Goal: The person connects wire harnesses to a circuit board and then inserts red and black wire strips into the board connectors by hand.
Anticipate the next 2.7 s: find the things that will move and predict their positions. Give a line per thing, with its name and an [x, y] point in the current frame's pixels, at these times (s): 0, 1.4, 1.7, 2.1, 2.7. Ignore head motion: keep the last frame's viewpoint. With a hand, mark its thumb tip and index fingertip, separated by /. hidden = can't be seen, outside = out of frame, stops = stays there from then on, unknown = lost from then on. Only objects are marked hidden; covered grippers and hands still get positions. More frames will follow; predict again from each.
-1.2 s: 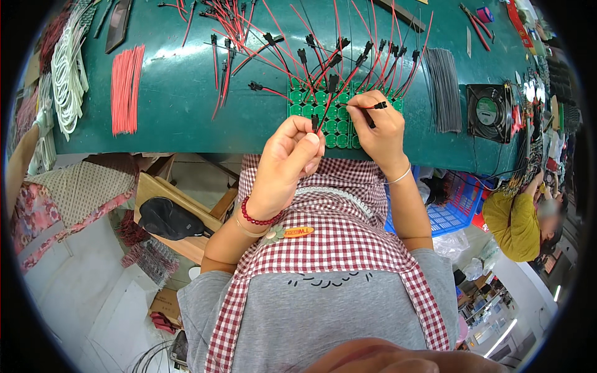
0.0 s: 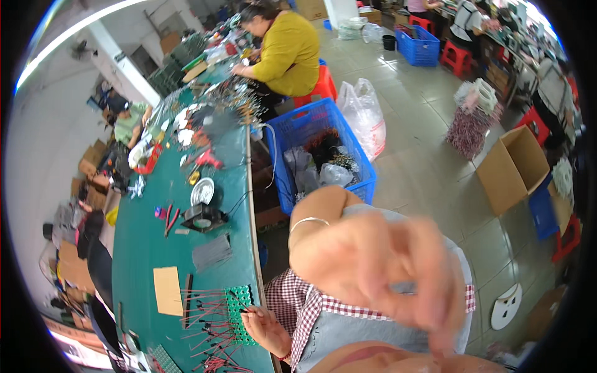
red and black wire harness with black plug: [246, 311] [264, 287] [259, 283] [256, 273] hidden
left hand: [247, 318]/[250, 318] [272, 297]/[277, 297] [268, 292]/[273, 292] [263, 277]/[264, 281] [258, 296]/[260, 304]
right hand: [317, 296]/[304, 295] [546, 282]/[542, 279] [535, 277]/[527, 288] [471, 301]/[435, 329] [402, 336]/[355, 354]

